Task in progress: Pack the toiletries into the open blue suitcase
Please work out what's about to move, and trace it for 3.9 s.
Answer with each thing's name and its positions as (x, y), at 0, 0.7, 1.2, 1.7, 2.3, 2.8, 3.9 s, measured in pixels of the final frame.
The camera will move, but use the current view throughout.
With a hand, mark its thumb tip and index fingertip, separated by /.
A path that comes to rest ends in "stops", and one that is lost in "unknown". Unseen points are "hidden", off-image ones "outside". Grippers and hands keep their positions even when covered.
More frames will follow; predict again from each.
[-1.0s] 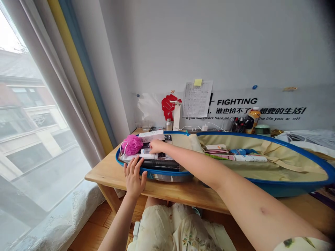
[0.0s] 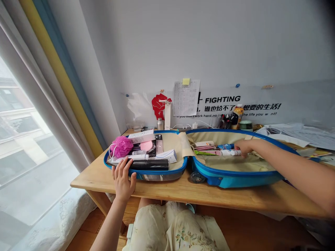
slim white and pink tube: (231, 153) (160, 137) (138, 148) stops
lime green toothbrush: (205, 153) (205, 153) (205, 153) (205, 153) (205, 153) (204, 153) (138, 154)
right hand: (232, 152)/(234, 153) (161, 141)/(162, 139) (141, 149)/(143, 147) (145, 145)/(145, 145) (213, 152)/(211, 150) (211, 155)/(214, 153) (144, 148)/(143, 149)

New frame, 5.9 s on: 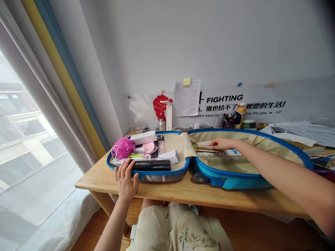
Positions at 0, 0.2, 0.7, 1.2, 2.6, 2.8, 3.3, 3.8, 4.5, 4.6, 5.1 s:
lime green toothbrush: (205, 149) (207, 145) (172, 131) (140, 150) (139, 153) stops
lime green toothbrush: (207, 151) (207, 151) (207, 151) hidden (207, 149) (207, 146) (163, 133) (143, 147) stops
right hand: (209, 150)/(213, 149) (210, 141)/(213, 142) (185, 129)/(181, 130) (144, 147)/(143, 147) (214, 150)/(215, 149) (212, 141)/(215, 142) (172, 129)/(172, 131) (148, 139)/(150, 144) (145, 143)/(147, 146) (146, 144)/(147, 146) (172, 126)/(169, 128)

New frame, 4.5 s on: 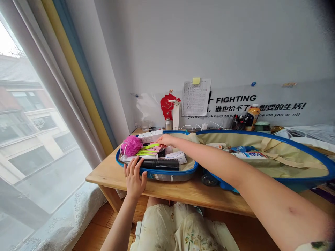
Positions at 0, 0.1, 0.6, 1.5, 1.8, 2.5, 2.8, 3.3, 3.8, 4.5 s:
small pale pink bottle: hidden hidden (211, 145) (213, 142) (185, 139) (165, 149) stops
cream cosmetic tube: hidden hidden hidden hidden hidden hidden (216, 146) (216, 146) (204, 142) (186, 136)
right hand: (153, 142)/(155, 145) (153, 143)/(154, 145) (180, 126)/(177, 127) (216, 144)/(215, 142) (189, 136)/(185, 136) (179, 136)/(173, 136) (204, 137)/(201, 137) (226, 157)/(222, 153) unknown

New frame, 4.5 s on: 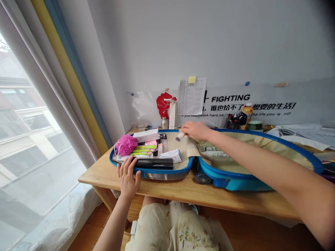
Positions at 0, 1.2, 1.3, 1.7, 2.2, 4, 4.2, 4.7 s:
cream cosmetic tube: (181, 135) (165, 145) stops
clear plastic toiletry packet: (208, 149) (208, 149) (210, 148) (208, 148) (207, 121) (149, 143) stops
right hand: (185, 132)/(181, 133) (207, 147)/(207, 146) (205, 149)/(206, 147) (211, 152)/(206, 148) (208, 126)/(204, 122) (207, 144)/(208, 144) (211, 153)/(212, 152) (211, 155)/(211, 153)

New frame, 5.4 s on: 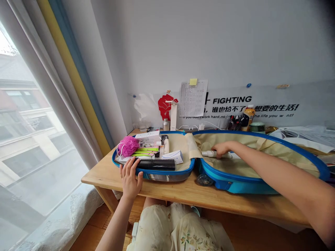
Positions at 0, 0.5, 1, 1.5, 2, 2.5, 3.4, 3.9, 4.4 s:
white lotion bottle: (212, 154) (193, 126) (171, 143) stops
small blue bottle: (233, 150) (233, 150) (233, 150) (233, 150) (233, 150) (233, 150) (233, 150) (233, 150) (228, 144)
right hand: (209, 153)/(210, 152) (192, 128)/(191, 127) (168, 143)/(170, 145) (210, 143)/(212, 142) (226, 157)/(221, 154) (213, 144)/(213, 143) (208, 128)/(201, 129) (227, 142)/(228, 139) (227, 144)/(227, 141)

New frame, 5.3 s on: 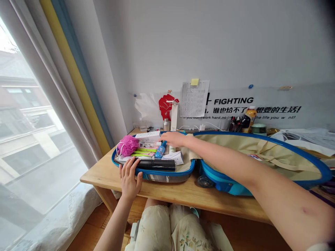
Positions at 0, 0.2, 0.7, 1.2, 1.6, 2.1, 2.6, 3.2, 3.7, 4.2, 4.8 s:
blue suitcase: (204, 162) (204, 162) (204, 162) (204, 162) (204, 162) (204, 162) (204, 162) (203, 161) (183, 159) (168, 156) (167, 156)
toothpaste tube: (256, 158) (256, 158) (241, 157) (213, 148) (184, 138) (148, 150) stops
long black cylinder: (156, 165) (156, 165) (156, 165) (156, 165) (156, 165) (156, 165) (156, 165) (156, 165) (156, 165) (156, 165) (124, 158)
left hand: (140, 170)/(138, 159) (140, 170)/(138, 159) (139, 171)/(138, 159) (140, 171)/(138, 159) (140, 171)/(138, 159) (140, 171)/(138, 159) (141, 171)/(140, 159) (159, 172)/(161, 170) (137, 169)/(139, 168) (116, 164)/(118, 158) (123, 164)/(126, 154)
right hand: (167, 142)/(159, 142) (198, 132)/(194, 132) (234, 153)/(235, 152) unknown

